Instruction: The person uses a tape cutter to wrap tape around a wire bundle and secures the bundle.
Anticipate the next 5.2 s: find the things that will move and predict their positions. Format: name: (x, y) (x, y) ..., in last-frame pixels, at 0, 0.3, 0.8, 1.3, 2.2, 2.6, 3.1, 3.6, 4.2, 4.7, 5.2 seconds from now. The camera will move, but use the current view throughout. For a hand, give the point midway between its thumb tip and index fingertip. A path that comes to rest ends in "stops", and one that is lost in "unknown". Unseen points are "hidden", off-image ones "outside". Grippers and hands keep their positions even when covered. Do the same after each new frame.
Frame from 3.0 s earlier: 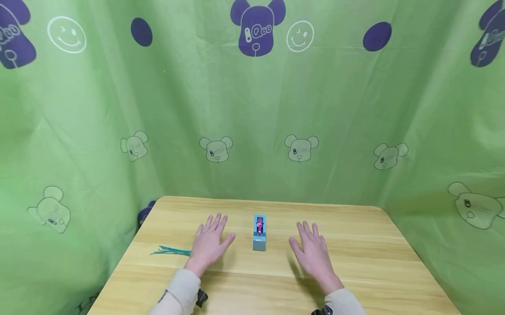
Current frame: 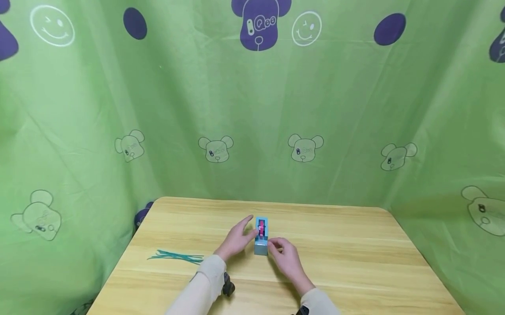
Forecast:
right hand: (280, 240) (278, 240) (276, 242) (274, 241) (273, 239) (273, 239) (273, 240) (274, 242) (274, 245) (273, 249) (273, 253)

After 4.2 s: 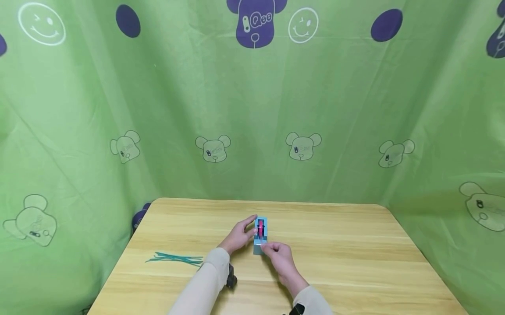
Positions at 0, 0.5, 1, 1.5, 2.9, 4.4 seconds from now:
clear tape strip: (260, 239) (261, 241) (260, 244) (261, 246) (260, 252) (261, 255)
right hand: (274, 245) (273, 249) (272, 253) (272, 256) (271, 268) (273, 272)

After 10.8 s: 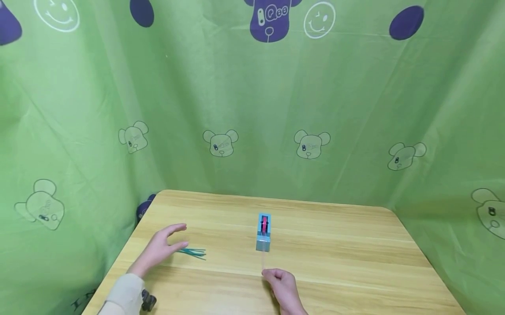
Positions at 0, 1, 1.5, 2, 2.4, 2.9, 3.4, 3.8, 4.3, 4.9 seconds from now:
left hand: (200, 232) (193, 242) (194, 244) (193, 246) (193, 247) (192, 246) (192, 247) (192, 248) stops

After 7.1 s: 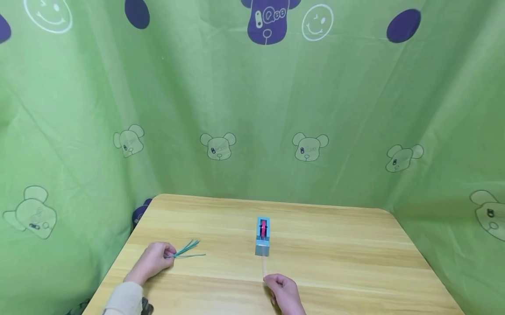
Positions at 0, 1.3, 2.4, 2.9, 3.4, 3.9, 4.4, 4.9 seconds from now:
bundle of green wires: (182, 251) (180, 249) (185, 248) (186, 249) (189, 249) (190, 251) (196, 252) (204, 255)
left hand: (188, 255) (185, 251) (190, 249) (192, 250) (193, 251) (196, 251) (202, 253) (210, 256)

